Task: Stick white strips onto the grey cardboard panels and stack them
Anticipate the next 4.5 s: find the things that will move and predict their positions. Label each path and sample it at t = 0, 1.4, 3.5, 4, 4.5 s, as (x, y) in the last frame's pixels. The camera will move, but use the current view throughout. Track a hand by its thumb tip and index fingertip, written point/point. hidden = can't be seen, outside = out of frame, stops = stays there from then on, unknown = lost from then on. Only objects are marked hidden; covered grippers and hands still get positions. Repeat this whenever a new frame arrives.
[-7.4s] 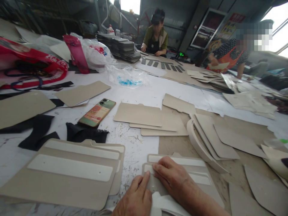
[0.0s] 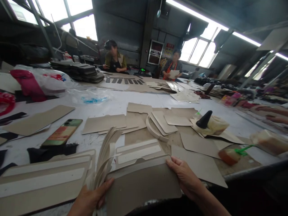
bundle of white strips: (103, 168) (102, 166) hidden hidden (85, 173)
grey cardboard panel: (144, 185) (141, 181) (139, 169) stops
narrow white strip: (140, 167) (136, 162) (136, 154) stops
wide white strip with two holes: hidden hidden (152, 130) (151, 129) (114, 189)
left hand: (113, 176)/(105, 194) (113, 167)/(107, 184) unknown
right hand: (168, 159)/(161, 162) (158, 152)/(156, 156) (161, 135)/(160, 135) (156, 130)/(158, 133) (141, 180)/(147, 188)

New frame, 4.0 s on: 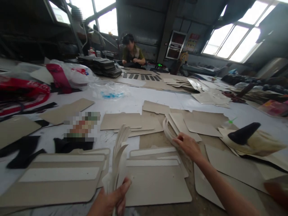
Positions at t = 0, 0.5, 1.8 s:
bundle of white strips: hidden (98, 185) outside
wide white strip with two holes: (170, 136) outside (147, 180)
right hand: (176, 138)/(178, 141) outside (145, 174)/(145, 179)

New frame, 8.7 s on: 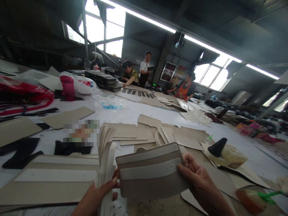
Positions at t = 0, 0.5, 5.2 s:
grey cardboard panel: (152, 172) (157, 173) (69, 171)
narrow white strip: (148, 157) (156, 152) (80, 155)
wide white strip with two holes: (151, 171) (156, 169) (72, 167)
right hand: (182, 165)/(186, 166) (187, 168)/(192, 164) (112, 210)/(115, 211)

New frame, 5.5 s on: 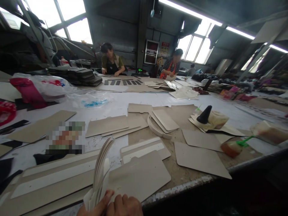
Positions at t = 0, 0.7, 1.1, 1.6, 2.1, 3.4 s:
bundle of white strips: hidden hidden (114, 174) hidden hidden (120, 197)
narrow white strip: hidden hidden (117, 172) (130, 175) (191, 155) (129, 177)
right hand: (112, 205)/(111, 203) (131, 173)/(131, 182) (123, 161)/(125, 161) (133, 158)/(131, 166) (200, 142)/(191, 138) (124, 170)/(125, 172)

